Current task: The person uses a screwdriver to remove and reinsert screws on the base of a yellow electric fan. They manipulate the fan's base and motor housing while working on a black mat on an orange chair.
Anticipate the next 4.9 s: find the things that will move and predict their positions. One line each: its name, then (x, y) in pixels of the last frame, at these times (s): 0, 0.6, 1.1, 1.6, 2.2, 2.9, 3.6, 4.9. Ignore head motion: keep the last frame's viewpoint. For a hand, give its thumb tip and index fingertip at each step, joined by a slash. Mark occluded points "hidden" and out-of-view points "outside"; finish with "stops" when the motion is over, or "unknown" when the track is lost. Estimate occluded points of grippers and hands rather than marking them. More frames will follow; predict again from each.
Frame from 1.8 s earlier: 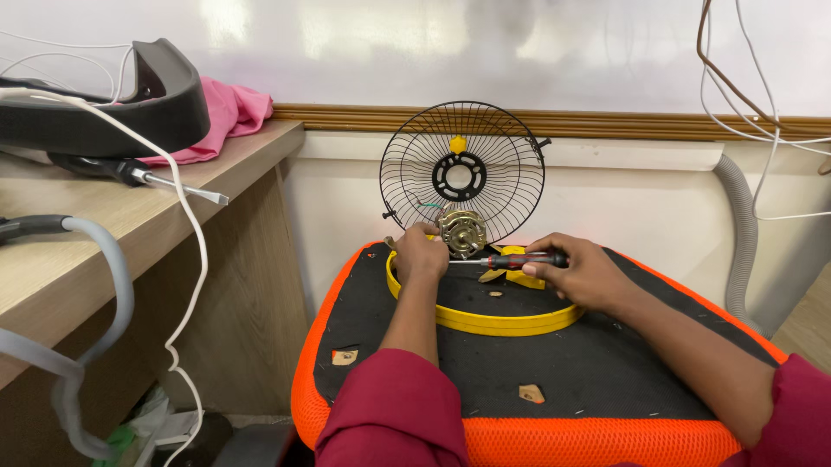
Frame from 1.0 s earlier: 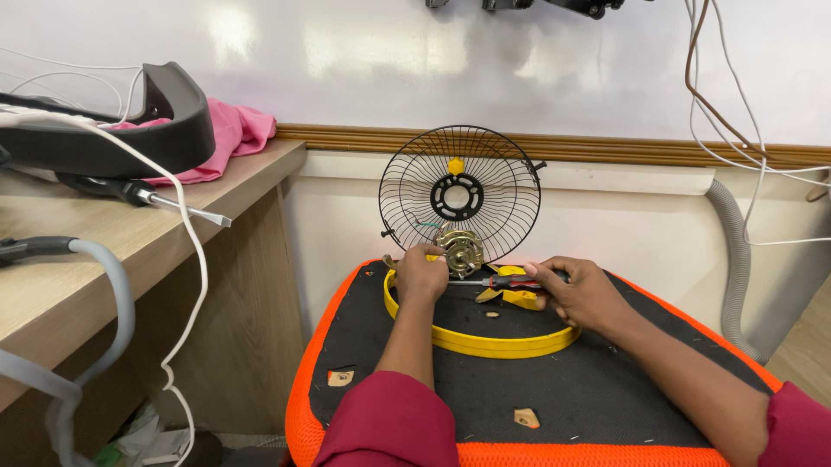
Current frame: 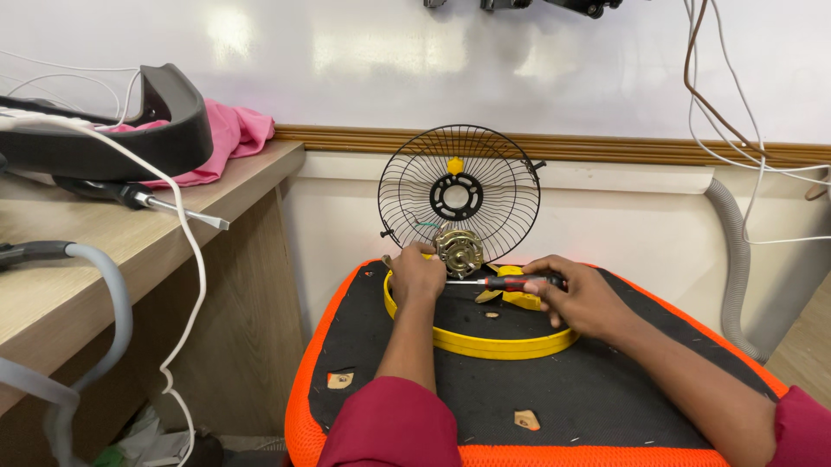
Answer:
red and black screwdriver: (504, 283) (540, 274) (510, 308) stops
yellow gearbox housing: (427, 257) (432, 251) (438, 246) (476, 260) (467, 244) (463, 244) (489, 248) (496, 273)
yellow square gearbox cover: (522, 298) (522, 298) (523, 290) (518, 288) (512, 271) (515, 263) (513, 267) (533, 259)
left hand: (435, 259)/(431, 252) (440, 251)/(435, 247) (448, 244)/(441, 241) (483, 239)/(480, 243) (458, 216)/(472, 242) (441, 217)/(466, 236) (467, 226)/(498, 244) (510, 239)/(504, 247)
right hand: (526, 283)/(525, 276) (584, 243)/(578, 274) (537, 293)/(549, 274) (529, 295)/(538, 283) (523, 270)/(525, 259) (517, 277)/(536, 229) (505, 280)/(508, 247) (551, 237)/(517, 252)

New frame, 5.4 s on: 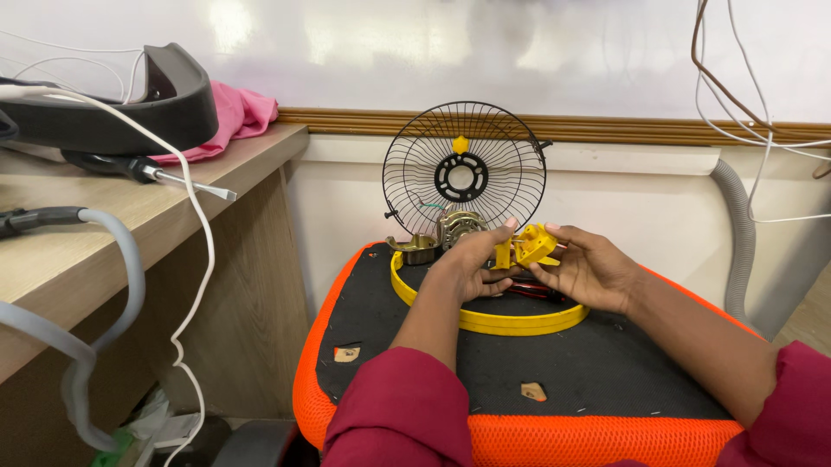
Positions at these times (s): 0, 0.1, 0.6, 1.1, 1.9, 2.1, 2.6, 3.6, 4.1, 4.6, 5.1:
yellow gearbox housing: (501, 253) (499, 254) (477, 242) (480, 239) (483, 245) (483, 245) (485, 245) (483, 237) (489, 234) (490, 227) (483, 224)
yellow square gearbox cover: (535, 244) (534, 243) (539, 220) (546, 241) (509, 260) (519, 264) (544, 251) (562, 233) (554, 231) (538, 234) (541, 229)
small yellow gear: hidden hidden (532, 215) (517, 245) (494, 290) stops
left hand: (511, 226)/(506, 244) (510, 225)/(511, 243) (473, 221)/(482, 225) (473, 216)/(494, 229) (480, 217)/(493, 234) (477, 216)/(493, 237) (478, 217)/(492, 236) (467, 220)/(492, 226) (474, 212)/(490, 213) (481, 205)/(489, 209) (461, 210)/(479, 208)
right hand: (550, 225)/(533, 233) (551, 222)/(533, 232) (552, 225)/(530, 203) (550, 234)/(529, 221) (509, 275)/(497, 275) (514, 268)/(501, 252) (544, 234)/(529, 230) (583, 218)/(555, 214) (581, 211)/(548, 221) (540, 239)/(540, 218) (557, 212)/(530, 236)

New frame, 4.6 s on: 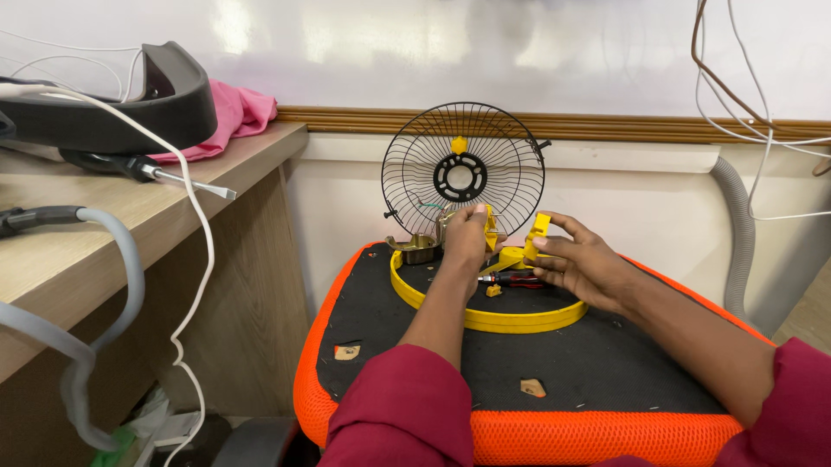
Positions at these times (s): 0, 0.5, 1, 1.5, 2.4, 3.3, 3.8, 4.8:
yellow gearbox housing: (490, 228) (482, 225) (513, 247) (524, 250) (511, 227) (512, 223) (515, 223) (518, 229)
yellow square gearbox cover: (538, 235) (540, 230) (556, 222) (561, 219) (539, 234) (542, 229) (544, 227) (542, 234)
left hand: (480, 206)/(488, 209) (460, 210)/(478, 208) (498, 216)/(517, 217) (519, 226)/(537, 236) (515, 223)/(504, 209) (515, 216)/(504, 205) (522, 217)/(507, 202) (529, 228)/(511, 210)
right hand: (540, 240)/(539, 219) (557, 213)/(529, 237) (578, 205)/(540, 229) (583, 199)/(542, 220) (553, 222)/(532, 229) (561, 216)/(537, 220) (563, 217)/(540, 217) (553, 227)/(536, 217)

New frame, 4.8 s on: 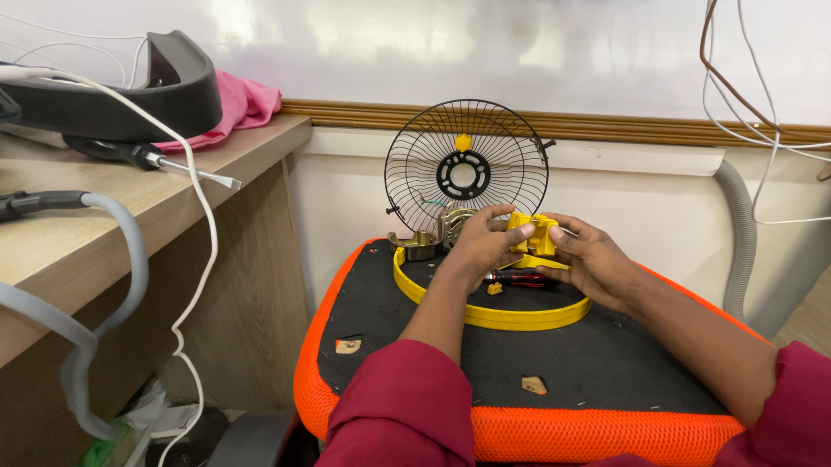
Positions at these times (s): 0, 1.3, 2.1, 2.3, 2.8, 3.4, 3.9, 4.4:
yellow gearbox housing: (519, 230) (523, 235) (523, 235) (528, 239) (476, 216) (476, 240) (479, 229) (491, 237)
yellow square gearbox cover: (543, 235) (540, 237) (540, 234) (542, 239) (489, 217) (486, 244) (488, 231) (500, 238)
left hand: (531, 229)/(512, 210) (539, 234)/(515, 215) (550, 239)/(509, 212) (534, 235)/(517, 230) (481, 209)/(475, 211) (483, 229)/(478, 239) (475, 211)/(475, 220) (490, 216)/(490, 228)
right hand: (555, 228)/(538, 218) (547, 232)/(534, 226) (555, 231)/(543, 226) (556, 231)/(547, 225) (529, 281)/(526, 266) (522, 260)/(518, 253) (522, 265)/(490, 262) (508, 260)/(505, 259)

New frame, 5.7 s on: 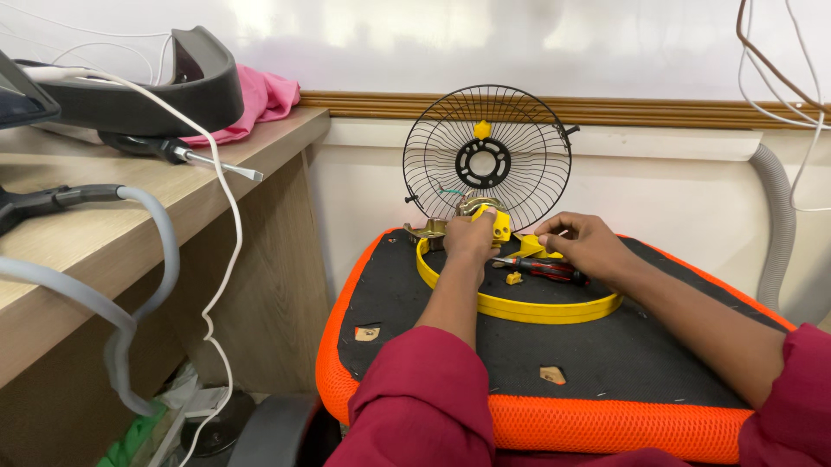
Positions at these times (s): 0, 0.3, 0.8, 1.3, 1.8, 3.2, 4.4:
right hand: (542, 240)/(540, 238) (544, 252)/(539, 252) (541, 254)/(537, 259) (546, 245)/(541, 248) (566, 243)/(567, 240) (576, 236)/(583, 234) (552, 241)/(554, 244)

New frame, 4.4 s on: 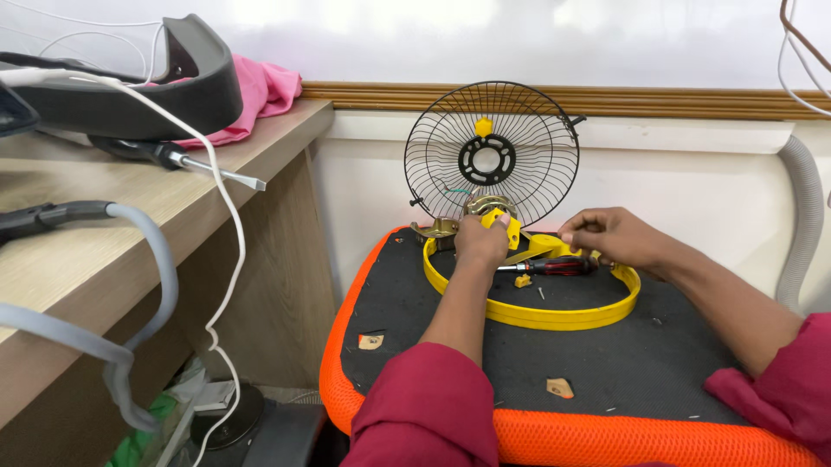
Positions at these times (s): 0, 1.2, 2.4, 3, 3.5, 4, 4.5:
red and black screwdriver: (545, 267) (581, 202) (549, 216) (545, 218) (551, 225) stops
yellow gearbox housing: (499, 227) (476, 224) (466, 225) (467, 225) hidden hidden hidden
yellow square gearbox cover: (512, 231) (484, 223) (470, 224) (471, 224) hidden hidden hidden
left hand: (506, 219)/(482, 220) (490, 231)/(470, 230) (472, 238)/(457, 232) (472, 237)/(459, 234) (483, 238)/(470, 230) stops
right hand: (560, 242)/(560, 245) (631, 180)/(627, 184) (592, 191)/(586, 195) (589, 199)/(581, 204) (601, 203)/(591, 217) (596, 205)/(591, 224) (595, 201)/(596, 223)

